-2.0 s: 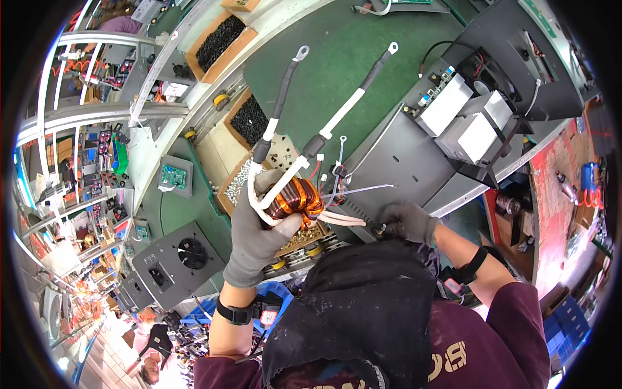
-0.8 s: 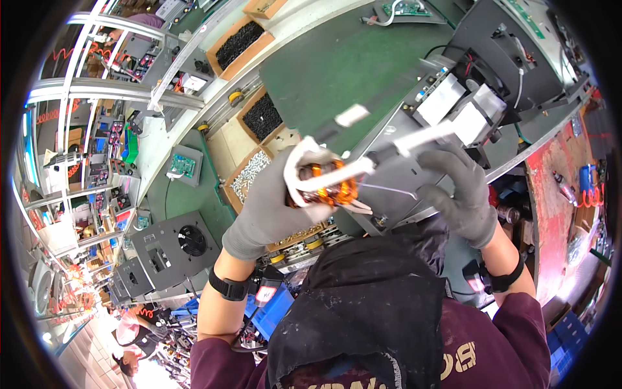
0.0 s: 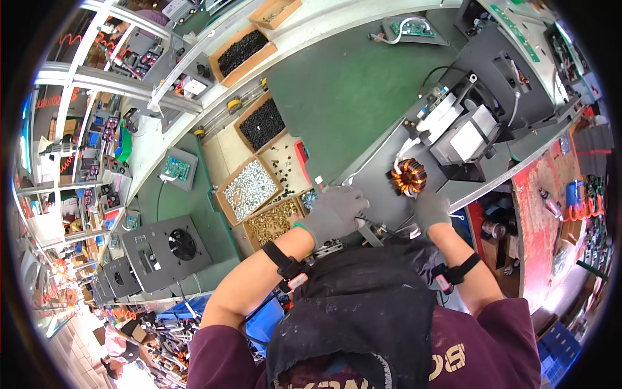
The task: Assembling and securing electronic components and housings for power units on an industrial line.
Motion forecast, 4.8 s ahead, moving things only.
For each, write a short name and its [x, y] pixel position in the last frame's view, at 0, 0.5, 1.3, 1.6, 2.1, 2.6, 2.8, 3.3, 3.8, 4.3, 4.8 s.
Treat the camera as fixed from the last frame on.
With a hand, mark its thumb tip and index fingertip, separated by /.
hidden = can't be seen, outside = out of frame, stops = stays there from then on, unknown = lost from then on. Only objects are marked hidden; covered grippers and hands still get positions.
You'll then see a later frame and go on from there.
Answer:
copper coil with white leads: [409, 177] [409, 185] [419, 191] [416, 192] [400, 159] [341, 132] stops
dark metal chassis with heatsinks and circuit board: [442, 151] [442, 151] [442, 151] [452, 140] [446, 111] [373, 98] [361, 95] stops
red pneumatic screwdriver: [550, 204] [550, 204] [550, 204] [550, 204] [550, 204] [550, 204] [550, 204] [550, 204] [543, 200] [528, 174] [344, 210]
left hand: [360, 222]/[367, 204] [397, 177]/[404, 171] [408, 184]/[409, 179] [409, 190]/[410, 185] [408, 170]/[400, 148] [328, 139]/[326, 123] [264, 154]/[261, 147] [245, 199]/[244, 193] [209, 238]/[205, 228] [263, 199]/[267, 178] [263, 181]/[273, 171]
right hand: [415, 199]/[422, 201] [428, 207]/[435, 196] [409, 236]/[406, 232] [491, 167]/[494, 156] [473, 63]/[468, 57] [429, 25]/[423, 21] [500, 61]/[493, 57] [510, 189]/[506, 189] [545, 204]/[544, 199] [521, 191]/[524, 169] [353, 239]/[345, 184]

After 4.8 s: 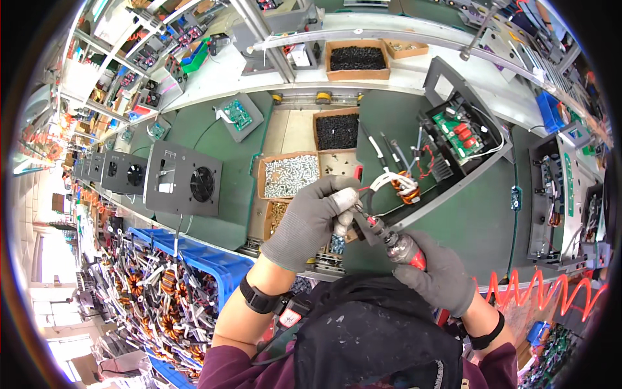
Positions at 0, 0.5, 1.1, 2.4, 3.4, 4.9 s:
copper coil with white leads: [406, 189] [406, 189] [409, 187] [416, 197] [414, 188] [414, 188]
red pneumatic screwdriver: [408, 253] [401, 265] [441, 259] [449, 256] [414, 265] [447, 267]
left hand: [351, 191]/[359, 187] [365, 194]/[367, 202] [387, 198]/[405, 173] [406, 188]/[409, 186] [377, 192]/[381, 203] [412, 187]/[427, 180]
right hand: [395, 276]/[406, 231] [384, 287]/[397, 252] [419, 284]/[435, 261] [438, 270]/[454, 247] [393, 286]/[416, 256] [419, 279]/[431, 265]

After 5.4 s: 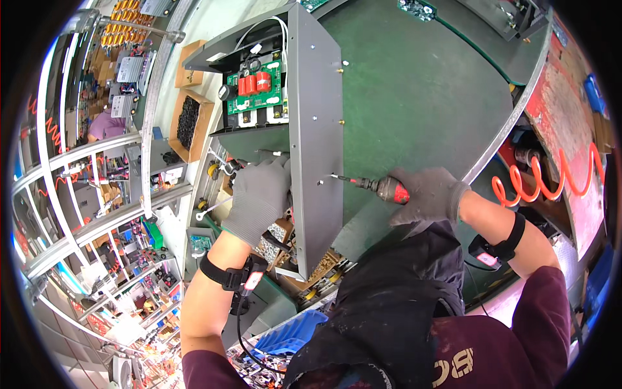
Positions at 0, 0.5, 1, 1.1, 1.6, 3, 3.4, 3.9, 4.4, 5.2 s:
red pneumatic screwdriver: [394, 191] [392, 178] [391, 177] [406, 176] [570, 123] hidden hidden hidden hidden hidden
silver air wrench with long socket shaft: hidden hidden hidden hidden hidden outside [312, 61] [308, 68] [299, 68] hidden
left hand: [285, 184]/[284, 171] [286, 183]/[287, 171] [289, 182]/[287, 169] [290, 178]/[292, 163] [276, 254]/[283, 245] [288, 233]/[307, 225] [282, 230]/[302, 226] [287, 231]/[302, 221] [283, 231]/[301, 223] [301, 243]/[304, 230]
right hand: [395, 221]/[397, 182] [400, 195]/[396, 167] [401, 191]/[395, 163] [412, 195]/[404, 155] [565, 128]/[574, 121] unknown

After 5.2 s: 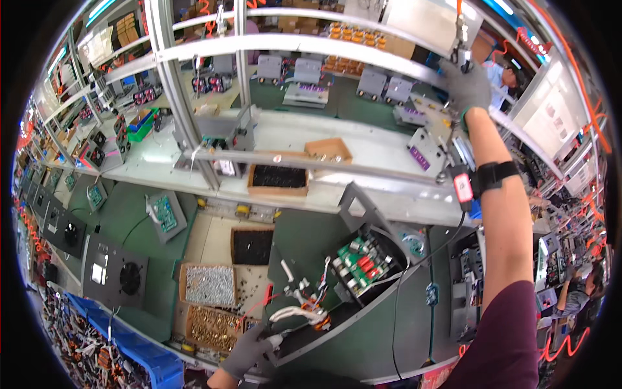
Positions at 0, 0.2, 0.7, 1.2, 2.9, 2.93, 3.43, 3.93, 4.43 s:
copper coil with white leads: [317, 315] [317, 315] [317, 315] [299, 331] [344, 302] stops
dark metal chassis with heatsinks and circuit board: [348, 292] [348, 292] [348, 292] [336, 309] [376, 298] stops
silver air wrench with long socket shaft: [462, 60] [469, 83] [448, 104] [448, 101] hidden hidden hidden hidden hidden
left hand: [279, 340]/[277, 331] [277, 338]/[279, 330] [276, 347]/[287, 359] [265, 354]/[267, 358] [229, 320]/[231, 313] [227, 313]/[228, 306] [223, 294]/[219, 285] [220, 334]/[212, 331] [207, 331]/[206, 327]
right hand: [443, 61]/[462, 62] [442, 87]/[466, 85] [366, 184]/[381, 169] [362, 213]/[372, 197] [381, 293]/[379, 296] [384, 296]/[382, 301] [418, 380]/[415, 381] outside [448, 373]/[452, 367]

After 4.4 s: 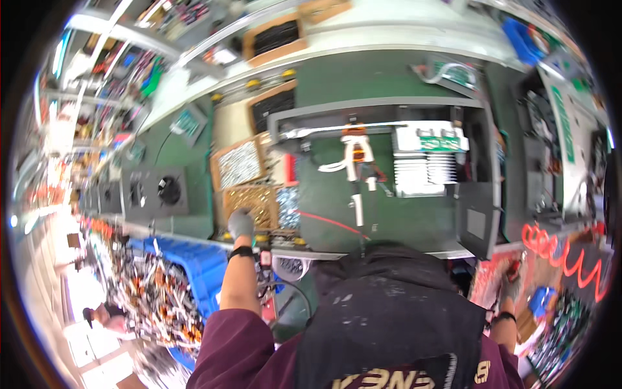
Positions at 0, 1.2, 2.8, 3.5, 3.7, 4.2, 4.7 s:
red pneumatic screwdriver: [512, 272] [544, 255] [485, 115] [474, 116] [464, 112] [448, 108] [452, 102]
flat silver busbar strip: [345, 127] [345, 127] [345, 127] [338, 138] [336, 143] [332, 149] [346, 150]
left hand: [248, 214]/[247, 211] [284, 187]/[291, 187] [407, 151]/[401, 144] [416, 150]/[405, 131] [412, 146]/[403, 128] [392, 151]/[390, 139] [404, 150]/[403, 140]
right hand: [509, 266]/[515, 261] [574, 295]/[589, 229] [515, 147]/[518, 102] [467, 123]/[474, 94] [449, 121]/[464, 94] [416, 104]/[430, 80] [436, 94]/[447, 71]

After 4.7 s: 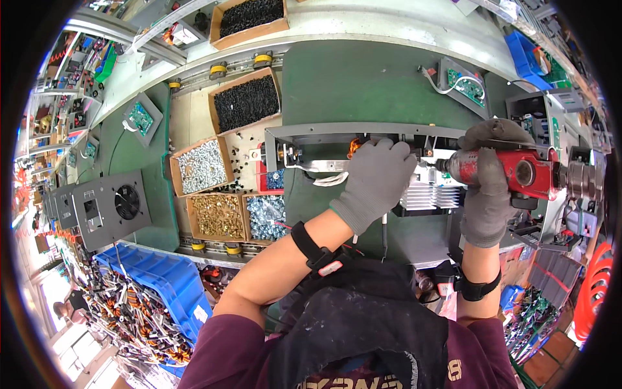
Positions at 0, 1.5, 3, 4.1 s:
red pneumatic screwdriver: [498, 170] [496, 318] [465, 280] [530, 208]
flat silver busbar strip: [335, 165] [370, 165] stops
left hand: [404, 173]/[405, 163] [397, 206]/[405, 225] [375, 217]/[390, 209] [423, 198]/[420, 192]
right hand: [478, 150]/[496, 124] [492, 340]/[528, 283] [477, 277]/[486, 255] [528, 195]/[542, 170]

